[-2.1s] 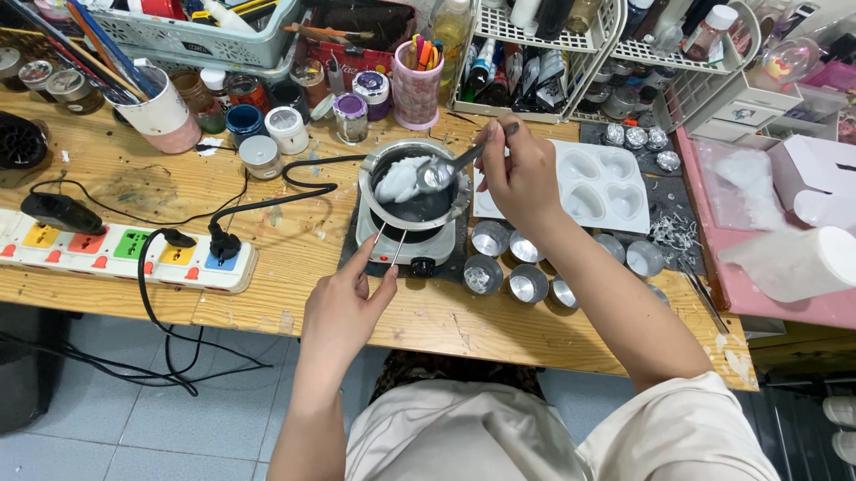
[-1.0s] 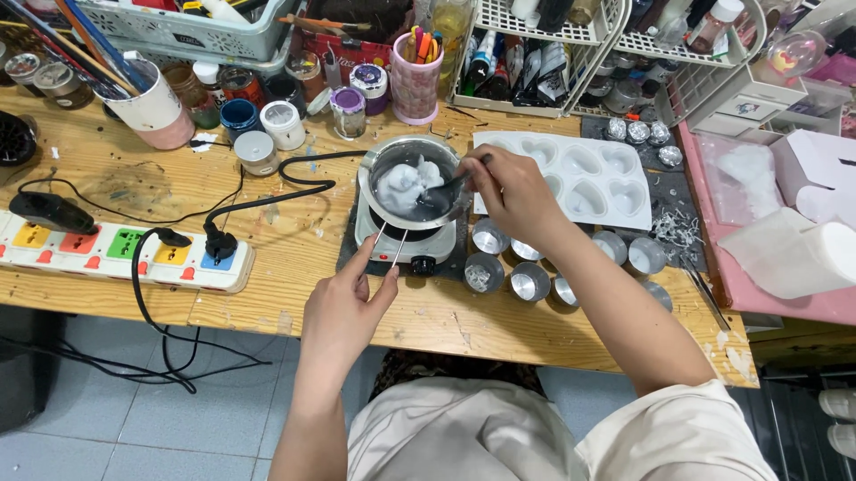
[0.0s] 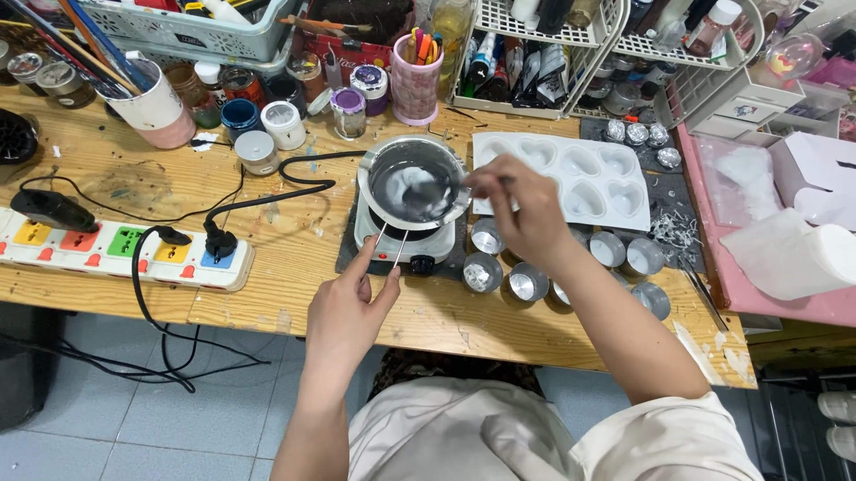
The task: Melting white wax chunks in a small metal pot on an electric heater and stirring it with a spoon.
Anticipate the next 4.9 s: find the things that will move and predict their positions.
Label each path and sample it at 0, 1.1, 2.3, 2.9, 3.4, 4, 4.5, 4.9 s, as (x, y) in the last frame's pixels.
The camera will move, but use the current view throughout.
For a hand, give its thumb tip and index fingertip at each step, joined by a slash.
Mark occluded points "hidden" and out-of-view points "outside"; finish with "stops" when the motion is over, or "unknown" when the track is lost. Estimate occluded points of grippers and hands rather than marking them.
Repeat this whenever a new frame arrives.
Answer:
metal spoon: (463, 186) (459, 201) (467, 179) (459, 203) (458, 196) (469, 155) (458, 202) (459, 187)
right hand: (483, 176)/(478, 177) (483, 189)/(475, 191) (487, 185)/(480, 184) (488, 181)/(473, 192) (495, 168)/(475, 182) (499, 160)/(491, 159) (477, 187)/(469, 194) (502, 160)/(483, 173)

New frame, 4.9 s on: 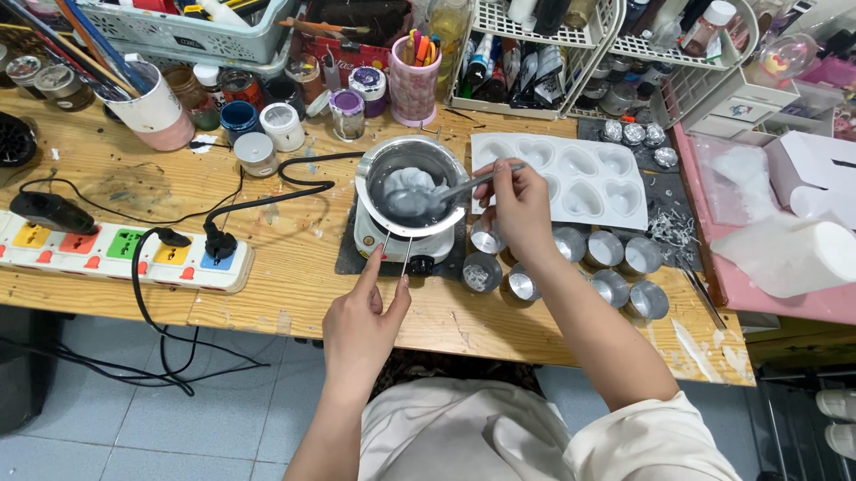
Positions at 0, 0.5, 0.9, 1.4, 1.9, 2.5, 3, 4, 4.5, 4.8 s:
metal spoon: (457, 188) (461, 194) (453, 207) (474, 164) (451, 213) (464, 177) (446, 210) (470, 162) (456, 202) (455, 195)
right hand: (499, 162)/(481, 175) (486, 187)/(481, 188) (478, 186)/(467, 197) (511, 150)/(495, 157) (465, 207)/(463, 207) (506, 155)/(487, 166) (470, 204)/(463, 204) (500, 166)/(496, 167) (474, 190)/(470, 195) (494, 169)/(476, 182)

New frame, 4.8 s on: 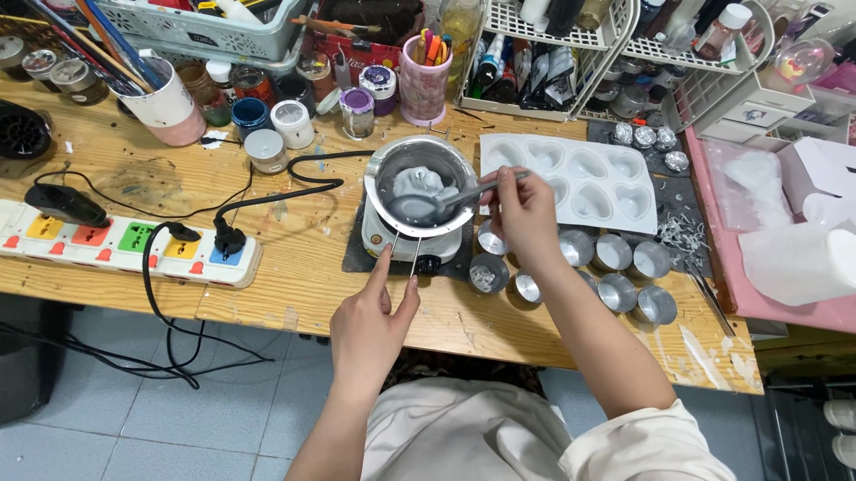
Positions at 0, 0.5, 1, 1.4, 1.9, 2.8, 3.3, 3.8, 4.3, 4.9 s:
metal spoon: (461, 195) (480, 173) (462, 200) (489, 165) (456, 209) (481, 158) (466, 167) (473, 169) (478, 199) (470, 195)
right hand: (501, 170)/(483, 183) (508, 174)/(504, 177) (488, 181)/(477, 189) (528, 155)/(509, 161) (473, 202)/(472, 204) (506, 165)/(500, 163) (492, 170)/(485, 172) (486, 177)/(484, 172) (492, 240)/(499, 198) (719, 316)/(736, 315)

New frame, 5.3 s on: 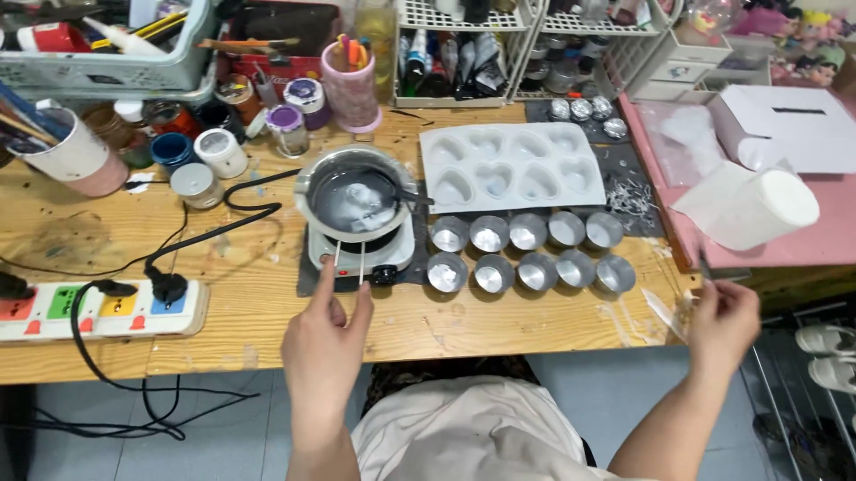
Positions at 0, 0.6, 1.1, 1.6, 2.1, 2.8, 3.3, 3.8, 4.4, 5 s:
metal tweezers: (705, 271) (589, 174) (326, 151) (334, 139) (562, 56) (671, 165) (666, 192) (680, 202) (407, 159) (368, 167)
left hand: (368, 292)/(330, 260) (367, 289)/(333, 258) (365, 288)/(332, 257) (367, 288)/(333, 255) (365, 297)/(330, 262) (356, 298)/(322, 264) (357, 303)/(326, 264) (345, 307)/(314, 266) (354, 298)/(320, 263) (354, 297)/(319, 262)
right hand: (707, 286)/(713, 288) (606, 156)/(610, 150) (326, 158)/(326, 126) (332, 143)/(329, 120) (558, 44)/(573, 27) (667, 157)/(682, 157) (657, 189)/(665, 189) (689, 206)/(687, 204) (415, 162)/(418, 151) (377, 170)/(374, 162)

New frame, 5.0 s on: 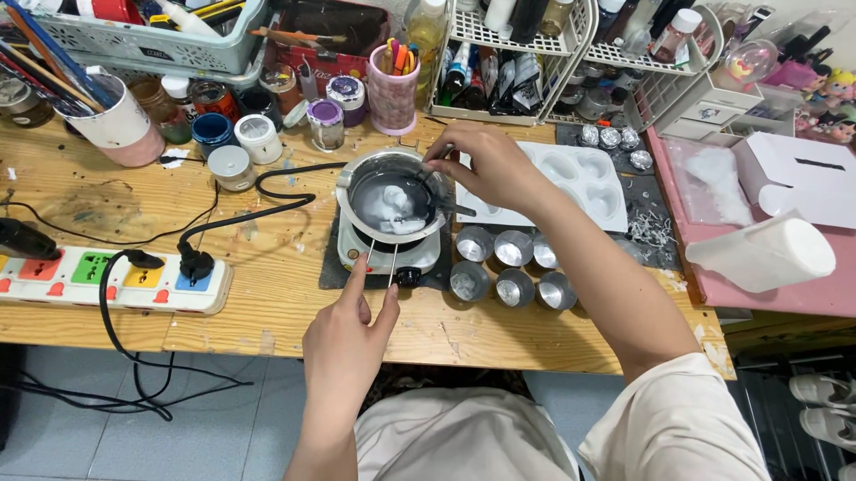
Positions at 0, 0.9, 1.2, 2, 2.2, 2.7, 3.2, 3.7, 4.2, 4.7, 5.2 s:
metal spoon: (447, 206) (447, 206) (447, 206) (447, 206) (447, 206) (447, 206) (447, 206) (447, 206) (447, 206) (423, 196) (426, 212)
metal tweezers: (431, 171) (434, 183) (431, 188) (434, 184) (435, 183) (530, 177) (669, 218) (673, 291) (658, 281) (640, 270) (640, 270)
right hand: (433, 175)/(431, 167) (434, 177)/(435, 167) (435, 181)/(436, 172) (439, 189)/(436, 179) (442, 179)/(440, 171) (540, 178)/(537, 170) (665, 222)/(660, 214) (666, 302)/(669, 282) (616, 269)/(622, 242) (431, 197)/(418, 185) (458, 200)/(447, 200)

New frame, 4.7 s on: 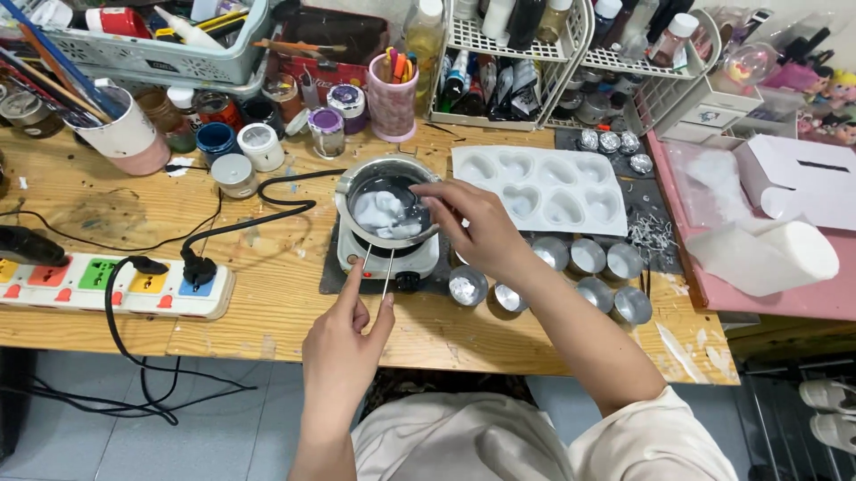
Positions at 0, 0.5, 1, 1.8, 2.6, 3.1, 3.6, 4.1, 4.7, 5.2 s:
metal spoon: (421, 200) (424, 216) (429, 217) (426, 227) (444, 186) (430, 221) (453, 176) (427, 222) (448, 176) (436, 180)
right hand: (429, 201)/(416, 190) (455, 204)/(444, 204) (473, 190)/(455, 201) (449, 228)/(440, 224) (489, 197)/(476, 196) (464, 203)/(450, 210) (494, 172)/(479, 173) (446, 219)/(439, 217) (495, 172)/(478, 174) (470, 189)/(460, 187)

